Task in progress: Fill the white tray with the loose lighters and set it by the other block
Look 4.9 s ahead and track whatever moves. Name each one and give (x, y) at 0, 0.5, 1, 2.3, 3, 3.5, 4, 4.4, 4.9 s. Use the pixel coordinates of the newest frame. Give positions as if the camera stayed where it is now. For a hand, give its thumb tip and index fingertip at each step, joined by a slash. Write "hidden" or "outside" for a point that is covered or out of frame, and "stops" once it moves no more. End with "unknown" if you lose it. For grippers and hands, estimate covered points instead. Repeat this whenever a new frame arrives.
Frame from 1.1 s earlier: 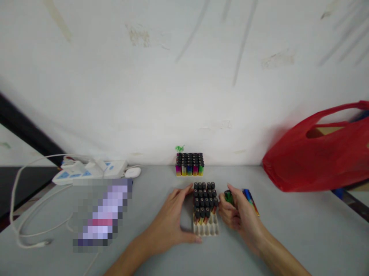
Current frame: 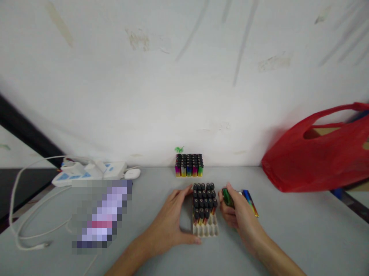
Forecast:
green and yellow lighter: (228, 199) (232, 195) (214, 219) (212, 215) stops
blue and yellow lighter: (235, 221) (235, 221) hidden (231, 207) (228, 207) (231, 204) (230, 202) (230, 199) (229, 197)
right hand: (223, 182)/(221, 201) (230, 180)/(221, 183) (209, 230)/(206, 221) (230, 201)/(236, 206) (221, 198)/(221, 205) (223, 185)/(219, 192) unknown

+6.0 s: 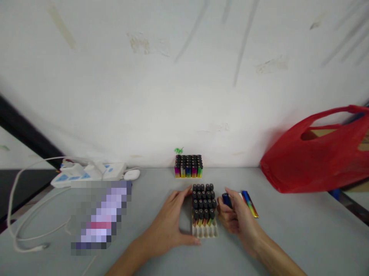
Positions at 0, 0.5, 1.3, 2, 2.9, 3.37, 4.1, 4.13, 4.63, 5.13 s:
blue and yellow lighter: (227, 201) (228, 201) (221, 214) (216, 214) stops
blue and yellow lighter: (250, 204) (250, 204) (250, 204) hidden (247, 206) (245, 208) (246, 209) (246, 209) (248, 205) (240, 188)
right hand: (220, 190)/(229, 211) (221, 192)/(229, 210) (221, 194)/(227, 206) (216, 216)/(217, 212) (239, 190)/(247, 195) (235, 192)/(239, 195) (238, 192)/(242, 197) (239, 193)/(242, 197) (243, 199)/(242, 196) (236, 180)/(232, 174)

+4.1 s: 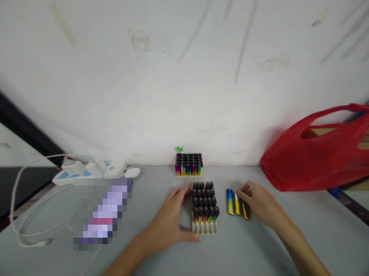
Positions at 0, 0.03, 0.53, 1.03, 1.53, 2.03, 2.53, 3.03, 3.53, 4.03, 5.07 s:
blue and yellow lighter: (246, 207) (246, 207) (248, 203) (240, 186) (236, 192) (234, 191) (233, 194) stops
right hand: (238, 191)/(242, 195) (238, 191)/(242, 195) (243, 198)/(242, 195) (236, 178)/(232, 172) (230, 177)/(222, 185) (229, 178)/(235, 201) (226, 184)/(236, 204) (226, 182)/(234, 205) (225, 181)/(233, 205) (225, 186)/(234, 205) (228, 179)/(219, 182)

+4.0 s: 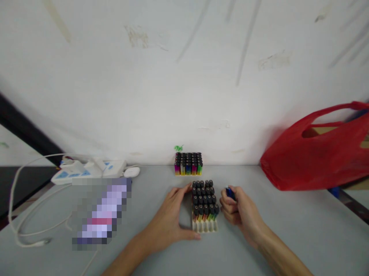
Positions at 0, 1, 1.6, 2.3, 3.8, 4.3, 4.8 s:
blue and yellow lighter: (231, 195) (229, 192) (219, 193) (203, 231) (192, 225) stops
white and gold lighter: (236, 206) (236, 206) (236, 206) (236, 206) (236, 199) (243, 187) (229, 196)
right hand: (225, 186)/(233, 204) (228, 179)/(219, 181) (229, 191)/(221, 187) (199, 243)/(196, 232) (236, 193)/(241, 199) (235, 182)/(239, 187) (228, 183)/(231, 210)

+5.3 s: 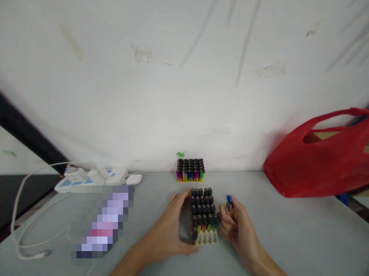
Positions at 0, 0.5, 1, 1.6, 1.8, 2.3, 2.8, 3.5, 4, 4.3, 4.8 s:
white and gold lighter: (229, 209) (227, 208) (227, 207) (227, 208) (227, 208) (227, 208) (228, 212) (210, 241) (204, 241) (201, 233) (201, 233)
right hand: (229, 194)/(232, 223) (224, 197)/(230, 222) (224, 194)/(229, 221) (225, 196)/(229, 222) (224, 199)/(229, 221) (224, 199)/(230, 221) (227, 195)/(217, 208) (207, 248)/(206, 236) (201, 249)/(200, 237) (205, 241)/(204, 232) (231, 198)/(232, 195)

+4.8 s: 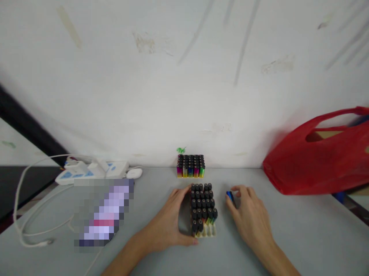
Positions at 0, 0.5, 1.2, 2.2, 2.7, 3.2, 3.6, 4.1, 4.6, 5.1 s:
blue and yellow lighter: (231, 199) (230, 199) (232, 200) (232, 202) (232, 203) (231, 204) (232, 204) (229, 205) stops
right hand: (230, 194)/(231, 191) (225, 196)/(223, 195) (226, 188)/(220, 203) (228, 189)/(232, 213) (227, 189)/(234, 216) (225, 192)/(232, 215) (225, 194)/(232, 214) (223, 190)/(228, 215) (222, 194)/(228, 215) (225, 188)/(222, 209)

